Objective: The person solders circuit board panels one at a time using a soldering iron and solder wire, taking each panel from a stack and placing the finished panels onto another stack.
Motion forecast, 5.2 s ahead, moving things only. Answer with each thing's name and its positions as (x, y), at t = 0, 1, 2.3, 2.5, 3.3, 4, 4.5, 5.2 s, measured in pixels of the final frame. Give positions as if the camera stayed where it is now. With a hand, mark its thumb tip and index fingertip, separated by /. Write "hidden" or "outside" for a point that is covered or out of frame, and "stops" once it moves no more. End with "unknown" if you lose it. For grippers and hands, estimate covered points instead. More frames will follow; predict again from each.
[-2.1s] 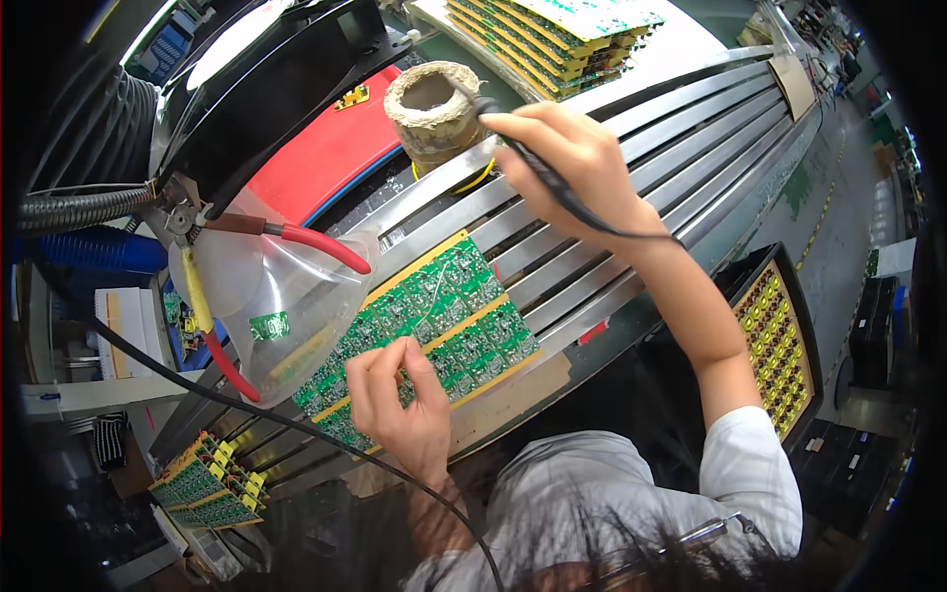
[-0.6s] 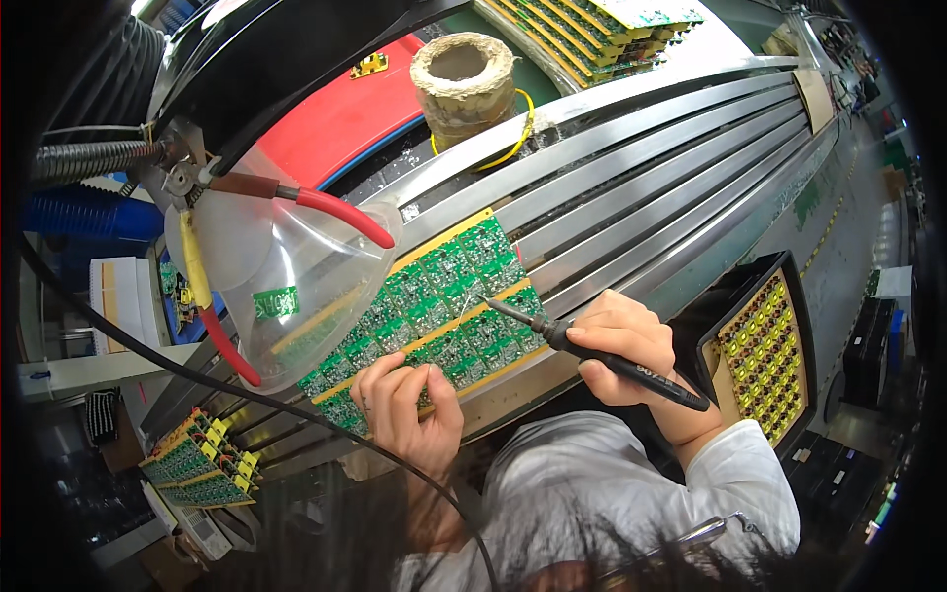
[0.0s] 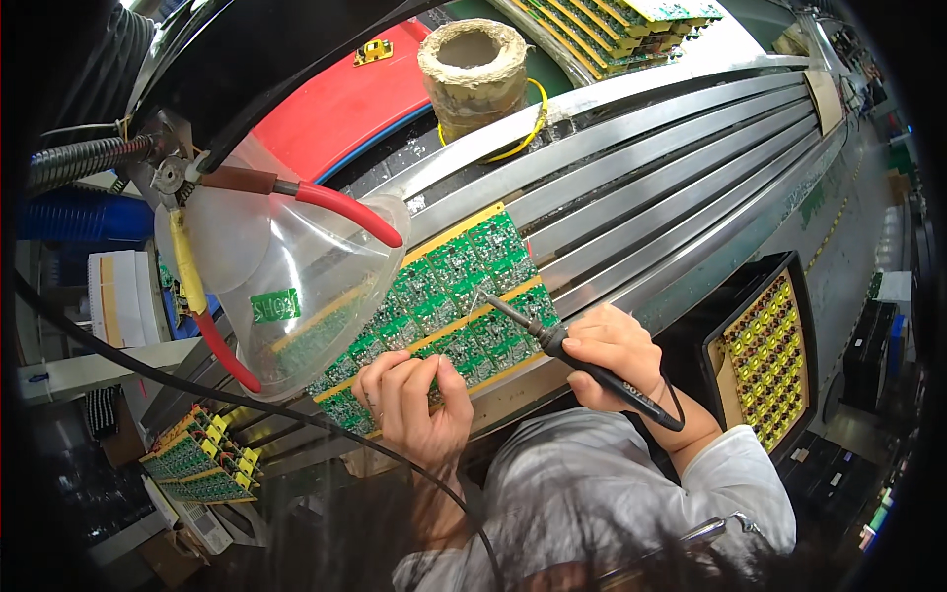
black soldering iron: (574, 357) (606, 320) (591, 322) (604, 318) (576, 322) (548, 337) (523, 337) (485, 354)
thin solder wire: (454, 333) (455, 315) (454, 339) (463, 333) (416, 322) (380, 348) (376, 353) (367, 361)
green circuit board panel: (429, 321) (429, 321) (483, 293) (485, 287) (488, 290) stops
left hand: (436, 364)/(436, 364) (425, 346)/(430, 344) (427, 370)/(426, 372) (435, 363)/(436, 365) (391, 355)/(392, 348) (358, 374)/(360, 371) (357, 377)/(357, 380) (355, 385)/(349, 391)
right hand: (562, 370)/(560, 346) (600, 344)/(594, 310) (580, 332)/(571, 299) (593, 331)/(587, 302) (564, 343)/(553, 310) (539, 356)/(524, 324) (510, 357)/(494, 325) (471, 370)/(455, 343)

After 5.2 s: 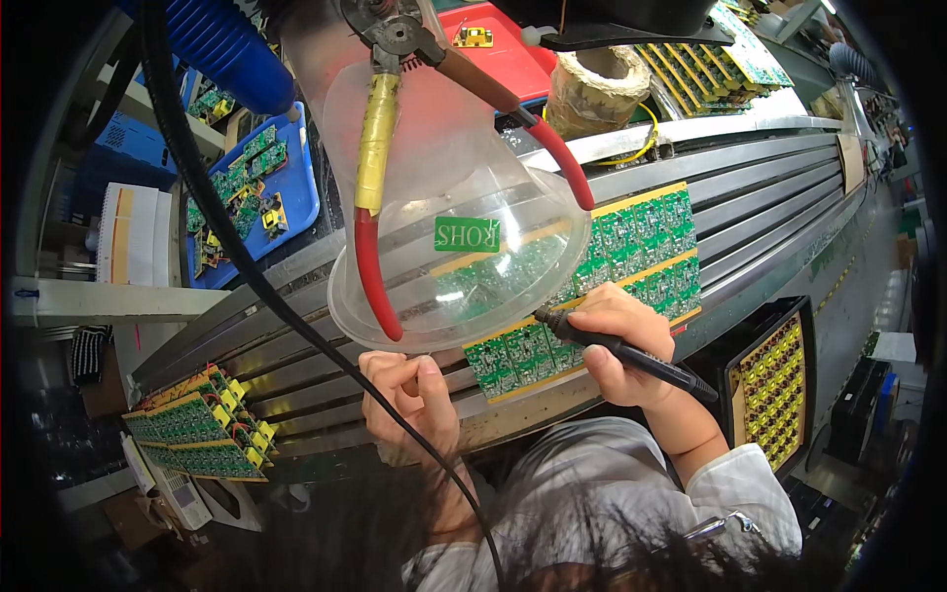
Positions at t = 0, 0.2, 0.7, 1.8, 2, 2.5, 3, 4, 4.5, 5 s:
black soldering iron: (592, 337) (590, 338) (588, 341) (615, 397) (607, 399) (593, 401) (617, 399) (599, 410) (633, 390) (639, 384)
thin solder wire: (448, 337) (448, 337) (444, 338) (468, 397) (469, 404) (475, 387) (469, 413) (468, 391) (492, 415) (512, 389)
left hand: (429, 362)/(423, 367) (432, 361)/(426, 366) (424, 359)/(420, 364) (459, 419)/(461, 420) (463, 421)/(466, 422) (461, 414)/(464, 416) (458, 428)/(459, 430) (461, 415)/(459, 419) (482, 425)/(485, 429) (503, 403)/(504, 405)
right hand: (573, 353)/(565, 324) (570, 352)/(564, 324) (572, 353)/(565, 326) (601, 409)/(593, 389) (591, 411)/(585, 391) (573, 412)/(570, 390) (598, 418)/(594, 396) (585, 421)/(581, 402) (630, 405)/(622, 386) (631, 398)/(624, 380)

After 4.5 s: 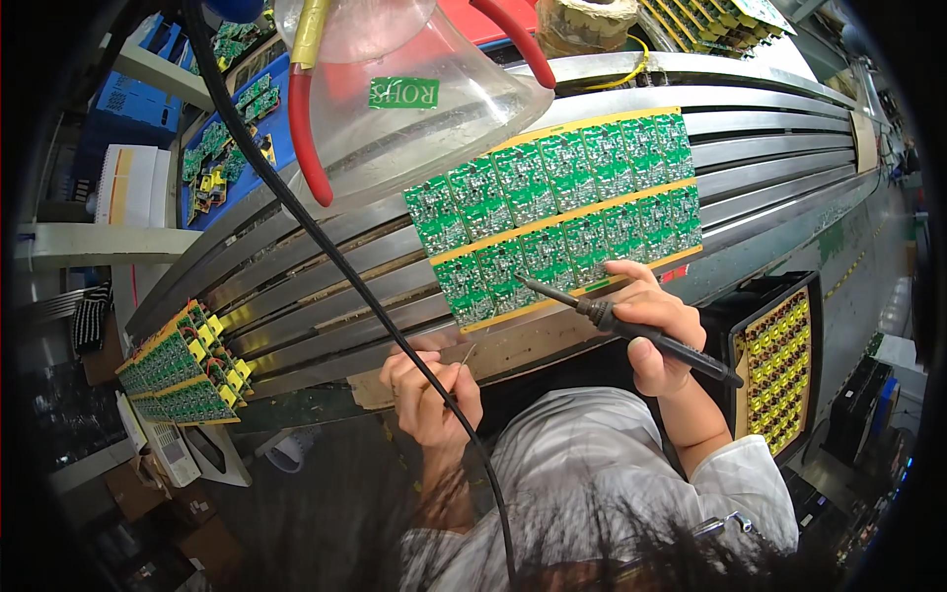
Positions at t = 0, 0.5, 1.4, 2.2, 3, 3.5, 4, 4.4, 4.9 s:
black soldering iron: (624, 326) (632, 321) (661, 305) (657, 312) (696, 282) (644, 316) (633, 317) (654, 310) (661, 308)
thin solder wire: (469, 352) (490, 322) (527, 296) (529, 291) (528, 318) (483, 333) (494, 305) (516, 292) (520, 303)
green circuit board panel: (559, 219) (563, 216) (569, 215) (573, 214) (560, 218) (478, 245) (479, 244) (485, 243) (478, 246)
left hand: (459, 364)/(460, 367) (481, 338)/(480, 338) (502, 322)/(506, 321) (507, 315)/(509, 313) (504, 337)/(510, 339) (469, 353)/(471, 355) (474, 331)/(481, 332) (491, 320)/(499, 319) (498, 326)/(506, 326)
right hand: (621, 343)/(611, 319) (623, 337)/(615, 314) (654, 324)/(647, 298) (637, 324)/(637, 300) (702, 299)/(687, 269) (646, 339)/(631, 308) (631, 338)/(619, 305) (653, 327)/(644, 295) (663, 326)/(651, 297)

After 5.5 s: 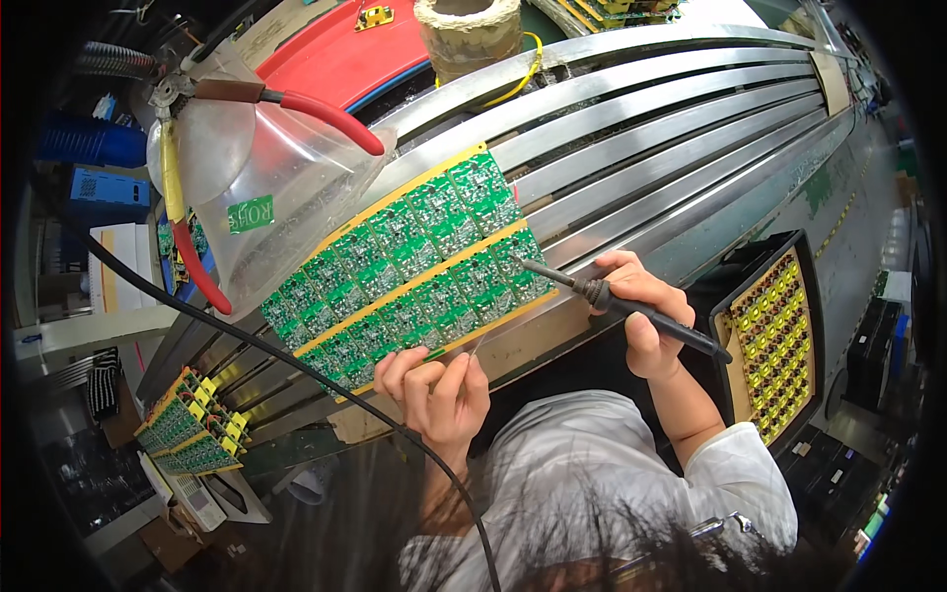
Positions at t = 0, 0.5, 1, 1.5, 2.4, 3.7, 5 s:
black soldering iron: (618, 305) (630, 293) (600, 318) (612, 317) (641, 297) (609, 110) (790, 43)
thin solder wire: (479, 339) (486, 315) (471, 316) (465, 317) (501, 309) hidden (429, 304)
green circuit board panel: (408, 284) (408, 284) (408, 284) (408, 284) (408, 284) (417, 272) outside
left hand: (465, 358)/(468, 361) (472, 341)/(475, 342) (452, 346)/(456, 345) (453, 346)/(456, 344) (482, 337)/(490, 333) (409, 371)/(409, 373) (410, 340)/(409, 341)
right hand: (618, 321)/(604, 294) (636, 314)/(616, 285) (585, 332)/(575, 307) (604, 331)/(593, 304) (637, 316)/(625, 288) (575, 164)/(568, 133) (739, 75)/(784, 30)

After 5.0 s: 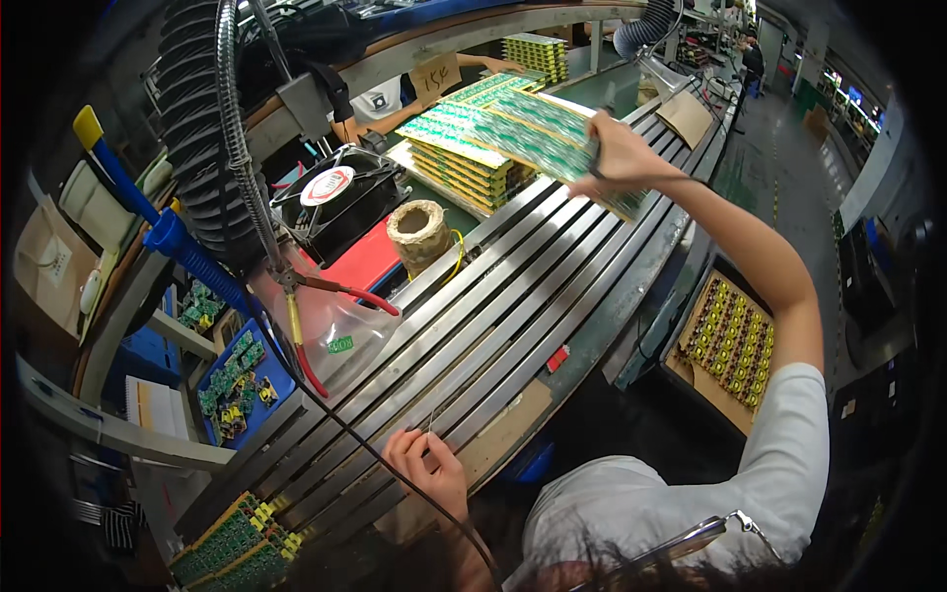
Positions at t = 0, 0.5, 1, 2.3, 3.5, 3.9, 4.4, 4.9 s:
black soldering iron: (596, 148) (499, 114) (623, 208) (578, 316) (549, 324) (540, 332) (551, 327) (557, 305)
thin solder wire: (438, 411) (409, 425) (201, 564) (400, 528) (462, 357) (460, 360) (449, 361) (467, 345)
green circuit board panel: (550, 145) (455, 114) (483, 132) stops
green circuit board panel: (229, 554) (229, 554) (234, 566) (436, 407) stops
left hand: (430, 439)/(430, 438) (409, 453)/(408, 453) (213, 574)/(212, 571) (388, 555)/(389, 551) (452, 388)/(454, 380) (453, 385)/(456, 377) (448, 387)/(449, 375) (463, 370)/(464, 360)
right hand: (572, 197)/(594, 139) (451, 137)/(481, 120) (593, 205)/(598, 198) (556, 328)/(559, 310) (543, 336)/(530, 317) (533, 345)/(517, 325) (536, 339)/(521, 324) (551, 320)/(537, 304)

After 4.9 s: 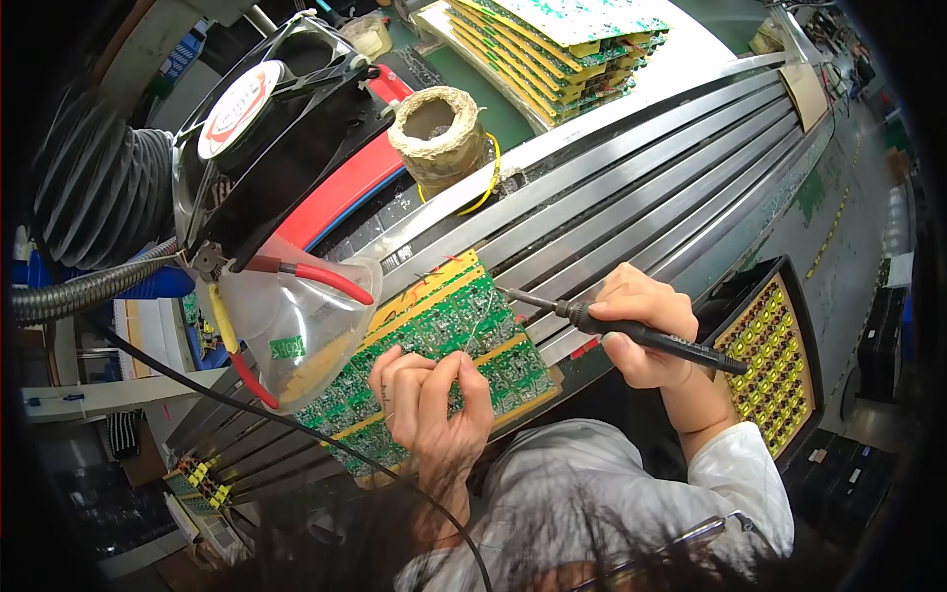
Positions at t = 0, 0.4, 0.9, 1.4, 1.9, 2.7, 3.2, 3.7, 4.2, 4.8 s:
black soldering iron: (613, 324) (608, 326) (609, 328) (616, 320) (601, 322) (618, 274) (562, 220) (633, 292) (658, 350) (593, 381)
thin solder wire: (473, 332) (476, 329) (472, 330) (462, 325) (468, 311) (446, 349) (632, 517) (651, 540) (517, 387) (476, 365)
left hand: (461, 363)/(465, 358) (457, 356)/(462, 357) (457, 360)/(460, 357) (451, 354)/(455, 349) (452, 340)/(458, 337) (426, 382)/(431, 379) (611, 520)/(599, 523) (632, 534)/(611, 533) (504, 402)/(508, 404) (456, 389)/(463, 388)
right hand: (598, 337)/(587, 316) (590, 337)/(580, 316) (591, 338)/(583, 316) (596, 334)/(589, 313) (579, 336)/(572, 310) (586, 283)/(580, 246) (537, 229)/(519, 194) (630, 318)/(616, 270) (667, 375)/(641, 332) (588, 395)/(574, 372)

